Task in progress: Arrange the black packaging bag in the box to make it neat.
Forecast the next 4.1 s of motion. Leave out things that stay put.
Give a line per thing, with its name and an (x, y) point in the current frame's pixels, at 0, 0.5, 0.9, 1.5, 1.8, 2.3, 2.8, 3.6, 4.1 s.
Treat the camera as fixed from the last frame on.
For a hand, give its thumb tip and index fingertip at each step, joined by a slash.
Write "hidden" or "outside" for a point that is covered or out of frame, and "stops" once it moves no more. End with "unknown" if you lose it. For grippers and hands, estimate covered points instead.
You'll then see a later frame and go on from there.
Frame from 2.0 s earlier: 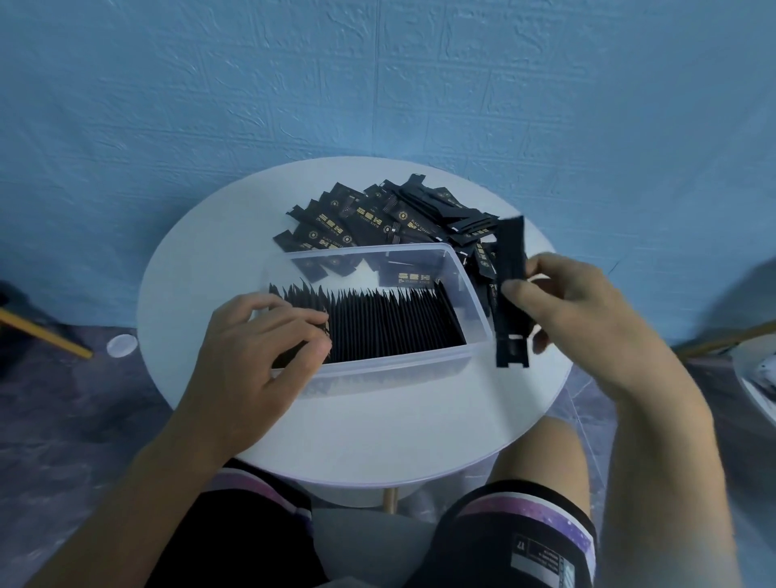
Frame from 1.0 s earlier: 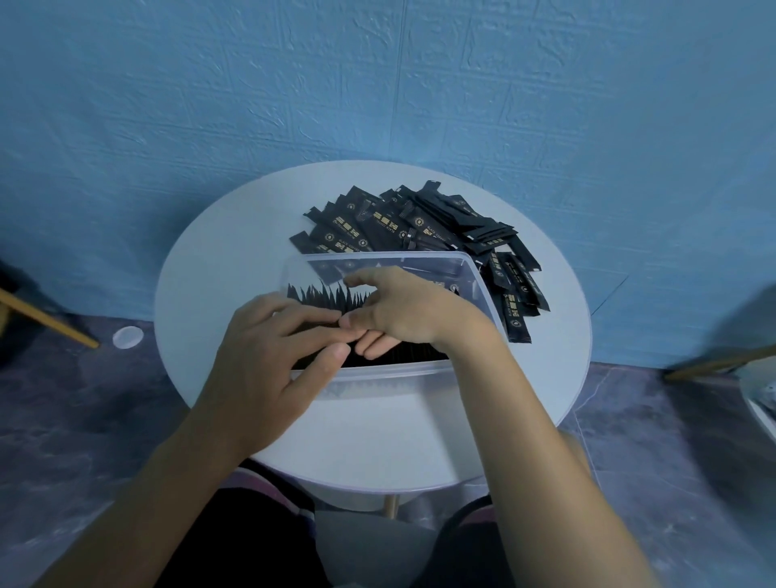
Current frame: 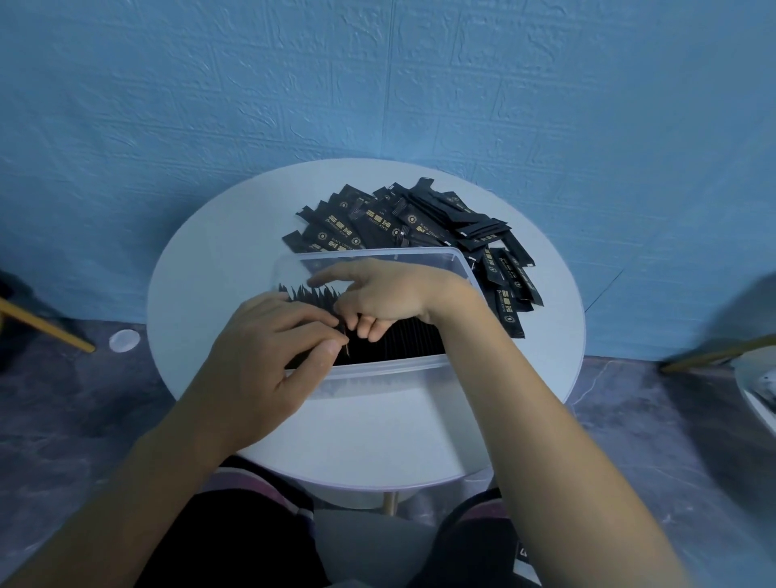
black packet with gold print: (507, 310) (507, 310) (507, 304) (507, 296) (499, 309) (500, 320) (493, 329) (497, 310) (505, 314)
right hand: (342, 301)/(311, 281) (345, 304)/(332, 286) (394, 291)/(376, 278) (475, 295)/(513, 293) (490, 322)/(504, 306) (483, 310)/(509, 322) (478, 321)/(496, 314) (478, 304)/(481, 299) (489, 302)/(496, 304)

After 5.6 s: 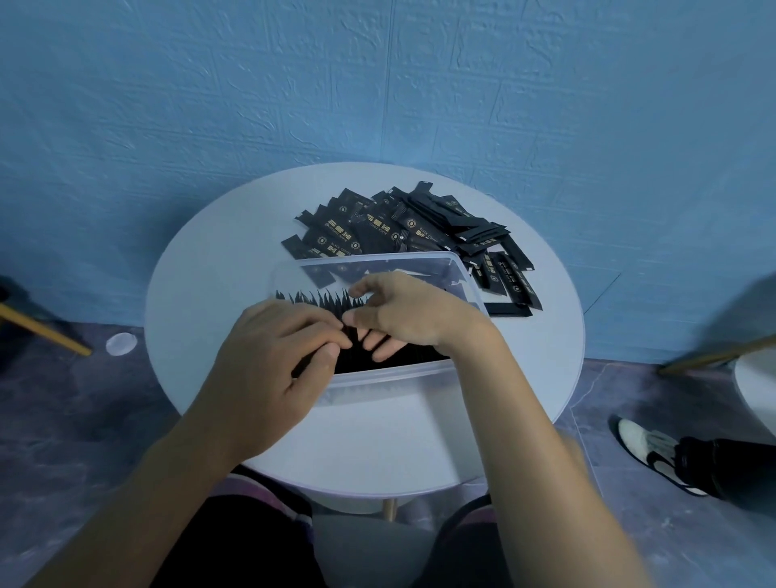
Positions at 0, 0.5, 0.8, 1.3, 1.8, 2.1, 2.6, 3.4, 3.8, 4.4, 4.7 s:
black packet with gold print: (514, 281) (514, 281) (514, 281) (509, 275) (518, 279) (499, 261) (369, 321) (359, 322) (361, 322) (367, 328) (367, 328)
left hand: (326, 338)/(340, 347) (336, 348)/(365, 341) (335, 345)/(359, 346) (337, 344)/(359, 346) (338, 344)/(360, 346) (338, 344)/(360, 345) (338, 345)/(358, 345) (342, 343)/(365, 343) (341, 342)/(365, 344) (347, 344)/(364, 349) (347, 343)/(361, 353)
right hand: (349, 312)/(350, 291) (358, 312)/(351, 297) (415, 267)/(408, 270) (508, 288)/(513, 273) (525, 289)/(521, 278) (511, 267)/(496, 255) (372, 330)/(376, 323) (368, 322)/(362, 297) (371, 319)/(359, 293) (439, 281)/(421, 276) (483, 300)/(480, 291)

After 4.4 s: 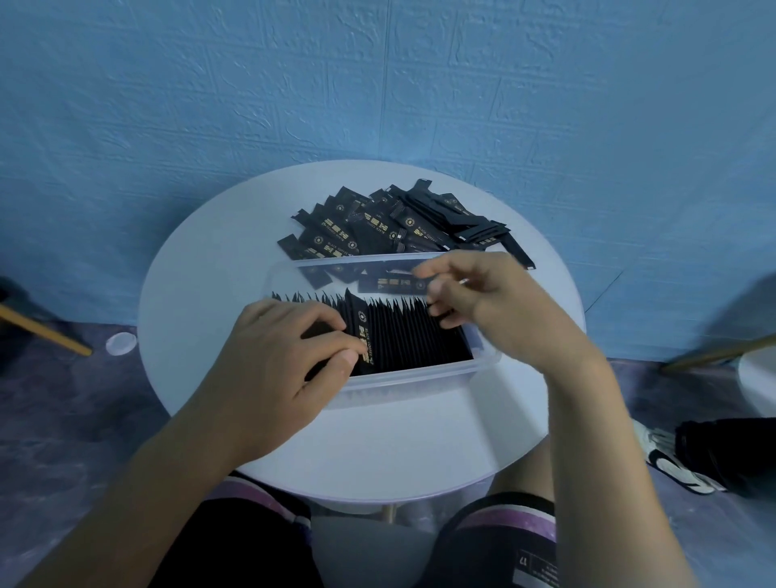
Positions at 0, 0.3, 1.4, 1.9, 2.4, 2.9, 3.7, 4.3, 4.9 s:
black packet with gold print: (497, 316) (495, 316) (495, 345) (505, 342) (510, 291) (376, 326) (370, 328) (372, 330) (378, 329)
left hand: (341, 348)/(359, 352) (341, 347)/(356, 356) (344, 347)/(358, 356) (342, 348)/(359, 356) (341, 347)/(356, 358) (342, 349)/(360, 352) (347, 347)/(367, 348) (347, 348)/(367, 348) (368, 344)/(384, 344)
right hand: (436, 282)/(418, 277) (481, 300)/(479, 291) (470, 332)/(477, 330) (476, 322)/(486, 318) (489, 284)/(506, 275) (364, 328)/(381, 321) (374, 328)/(372, 299) (372, 328)/(382, 340) (395, 323)/(382, 329)

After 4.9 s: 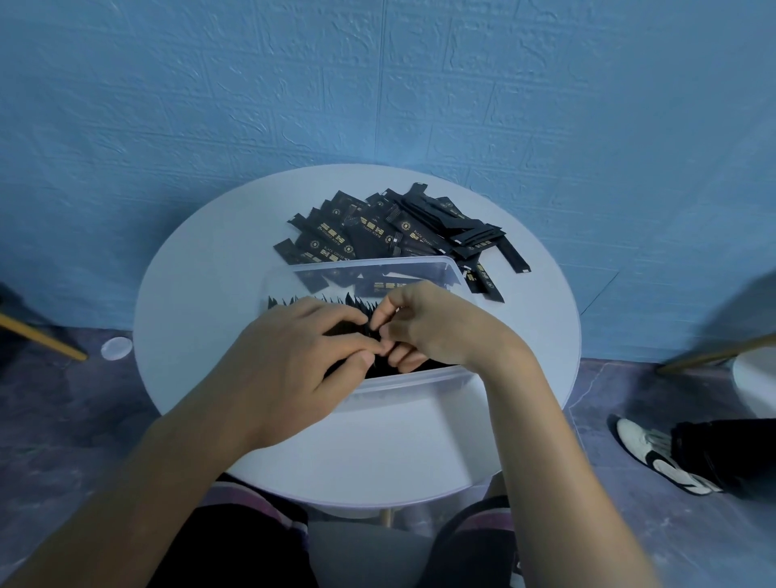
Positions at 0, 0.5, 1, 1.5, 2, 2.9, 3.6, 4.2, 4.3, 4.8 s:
black packet with gold print: hidden hidden (468, 243) (459, 255) (458, 251) (455, 254) (388, 328) (379, 334) stops
left hand: (364, 348)/(379, 349) (357, 345)/(372, 356) (357, 347)/(374, 359) (356, 357)/(376, 366) (357, 357)/(375, 366) (357, 355)/(374, 365) (358, 356)/(376, 363) (358, 360)/(378, 352) (360, 360)/(379, 352) (361, 358)/(382, 357)
right hand: (391, 328)/(377, 333) (464, 247)/(452, 247) (463, 247)/(476, 230) (461, 266)/(457, 251) (441, 258)/(473, 276) (468, 250)/(480, 268) (383, 334)/(416, 346) (386, 326)/(379, 289) (379, 324)/(376, 293) (378, 327)/(374, 302)

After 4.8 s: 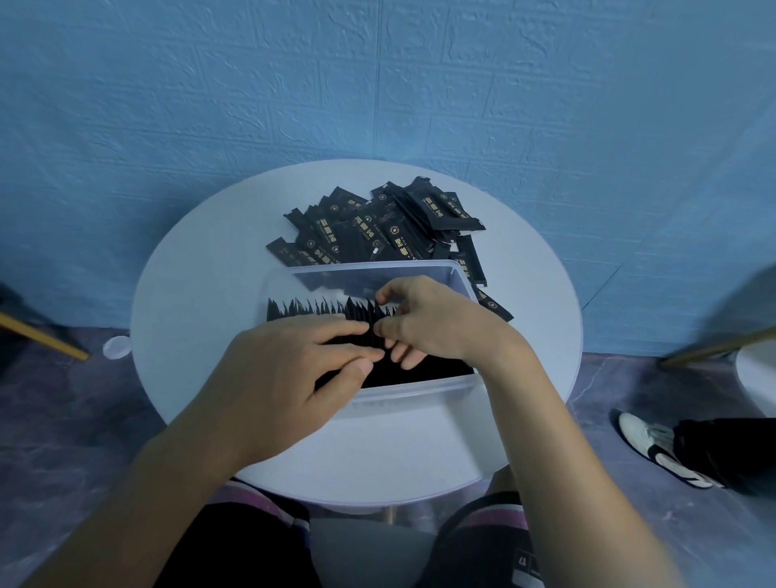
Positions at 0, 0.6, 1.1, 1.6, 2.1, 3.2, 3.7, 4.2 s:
black packet with gold print: (489, 303) (489, 303) (489, 303) (484, 296) (481, 291) (479, 287) (478, 274) (480, 268)
right hand: (377, 324)/(373, 299) (386, 329)/(393, 333) (387, 351)/(395, 350) (437, 265)/(436, 277) (467, 293)/(471, 280) (467, 285)/(474, 282) (492, 276)/(478, 281) (494, 265)/(483, 276)

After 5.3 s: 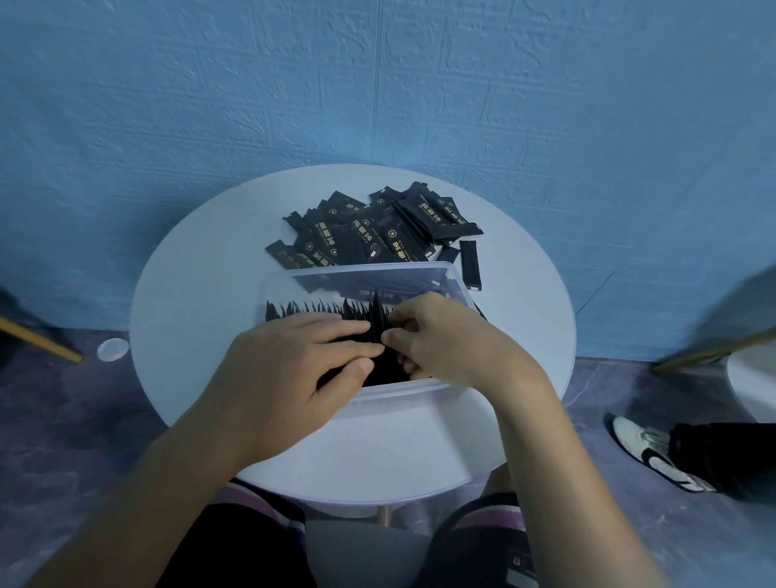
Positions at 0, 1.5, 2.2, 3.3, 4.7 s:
black packet with gold print: hidden hidden hidden (474, 303) (485, 324)
right hand: (387, 331)/(394, 347) (390, 322)/(373, 290) (395, 296)/(387, 293) (443, 293)/(460, 291) (471, 315)/(475, 316)

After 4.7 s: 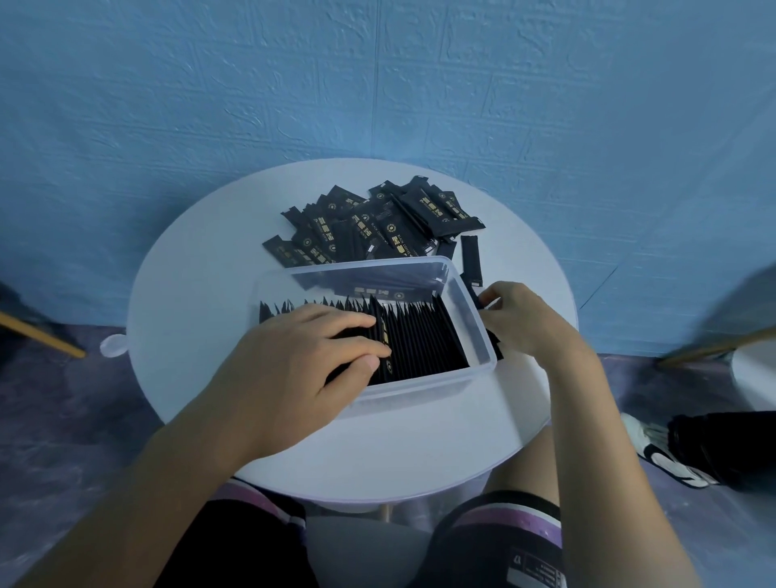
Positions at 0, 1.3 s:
black packet with gold print: (486, 320) (391, 325)
right hand: (471, 311)/(476, 312) (390, 320)/(382, 286)

